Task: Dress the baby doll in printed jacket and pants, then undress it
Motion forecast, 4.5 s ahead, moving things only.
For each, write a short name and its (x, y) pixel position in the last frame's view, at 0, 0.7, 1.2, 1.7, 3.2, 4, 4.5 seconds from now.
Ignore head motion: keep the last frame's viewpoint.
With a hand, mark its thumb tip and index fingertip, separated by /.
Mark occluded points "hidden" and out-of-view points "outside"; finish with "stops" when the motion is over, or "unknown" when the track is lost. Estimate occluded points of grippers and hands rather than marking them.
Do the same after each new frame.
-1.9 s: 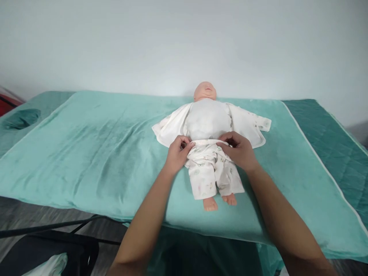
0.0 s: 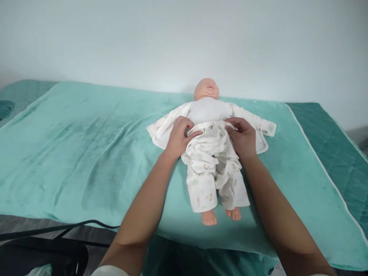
left hand: (202, 131)/(192, 131) (188, 120)/(182, 128) (194, 124)/(195, 128) (194, 126)/(196, 125) (192, 122)/(200, 128) (190, 125)/(196, 124) (192, 125)/(195, 126)
right hand: (225, 126)/(225, 121) (229, 129)/(232, 130) (225, 140)/(227, 134) (231, 135)/(229, 127) (224, 132)/(224, 124) unknown

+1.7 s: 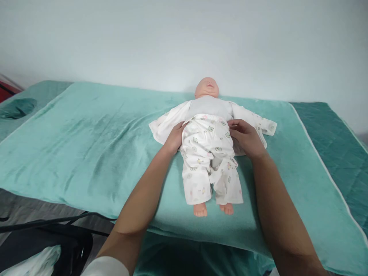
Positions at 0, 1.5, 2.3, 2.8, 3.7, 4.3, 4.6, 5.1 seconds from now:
left hand: (192, 123)/(195, 122) (190, 119)/(198, 125) (189, 122)/(195, 121) (190, 122)/(193, 123) (187, 116)/(190, 117) (195, 112)/(197, 111) (206, 121)/(206, 118) (206, 108)/(202, 110)

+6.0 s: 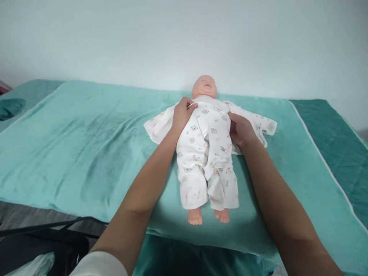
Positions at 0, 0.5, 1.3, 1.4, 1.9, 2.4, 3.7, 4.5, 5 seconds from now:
left hand: (195, 105)/(192, 107) (190, 106)/(187, 109) (184, 125)/(186, 125) (184, 128)/(188, 128) (187, 133)/(191, 126) (188, 131)/(191, 122) (190, 126)/(192, 122) (187, 121)/(191, 115) (187, 122)/(190, 122)
right hand: (226, 113)/(225, 118) (223, 108)/(226, 116) (219, 123)/(224, 127) (218, 124)/(222, 126) (220, 120)/(219, 121) (220, 129)/(220, 122) (215, 126)/(216, 121) (217, 120)/(216, 120) (211, 125)/(212, 124)

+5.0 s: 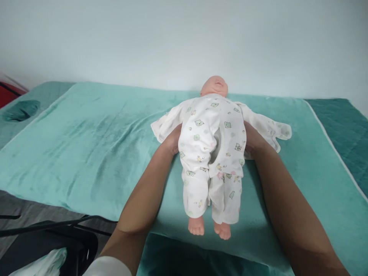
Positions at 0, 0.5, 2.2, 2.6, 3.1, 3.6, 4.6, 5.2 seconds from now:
left hand: (195, 124)/(198, 123) (193, 120)/(200, 117) (197, 121)/(199, 117) (195, 122)/(200, 123) (189, 105)/(191, 103) (203, 110)/(199, 111) (198, 102)/(195, 104) (195, 111)/(203, 105)
right hand: (221, 128)/(221, 126) (224, 122)/(223, 122) (227, 121)/(225, 124) (229, 120)/(229, 125) (235, 110)/(233, 109) (223, 113)/(227, 110) (221, 101)/(225, 107) (228, 107)/(220, 106)

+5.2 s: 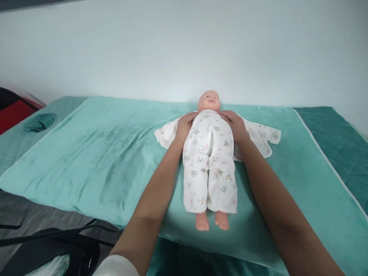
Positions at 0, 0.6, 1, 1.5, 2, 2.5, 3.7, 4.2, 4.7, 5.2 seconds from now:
white printed baby pants: (209, 157) (210, 155) (210, 157) (209, 157) (210, 164) (212, 163) (212, 173) (213, 160) (208, 159) (209, 158)
left hand: (193, 120)/(201, 115) (190, 161)/(193, 150) (187, 165)/(192, 159) (182, 158)/(188, 156) (182, 161)/(188, 148) (189, 158)/(190, 155) (188, 156)/(189, 154) (191, 159)/(196, 153) (199, 162)/(203, 154) (195, 159)/(199, 149)
right hand: (222, 117)/(216, 115) (233, 162)/(230, 150) (213, 211)/(211, 205) (206, 206)/(203, 196) (205, 226)/(201, 208) (238, 227)/(223, 214) (235, 239)/(231, 239) (242, 174)/(236, 165) (224, 157)/(221, 153) (218, 162)/(216, 159)

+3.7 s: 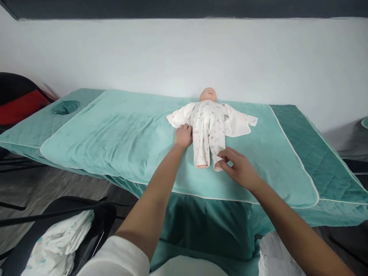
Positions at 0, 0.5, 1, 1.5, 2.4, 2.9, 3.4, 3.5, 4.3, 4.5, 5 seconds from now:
white printed baby jacket: (233, 120) (233, 120) (233, 120) (233, 120) (233, 120) (231, 123) (224, 116) (224, 117) (213, 124) (212, 123) (215, 122)
left hand: (191, 132)/(192, 132) (194, 134)/(196, 132) (199, 138)/(201, 133) (196, 137)/(199, 130) (192, 140)/(194, 136) (187, 134)/(188, 134) (185, 129)/(185, 129) (183, 128)/(183, 127) (176, 125)/(173, 125) stops
right hand: (221, 161)/(219, 162) (228, 140)/(224, 136) (216, 133)/(215, 132) (213, 136)/(211, 135) (229, 142)/(223, 141) (237, 131)/(241, 131) (226, 106)/(227, 109) (226, 104)/(228, 108) (208, 96)/(210, 103) (209, 103)/(208, 104) (242, 112)/(245, 110)

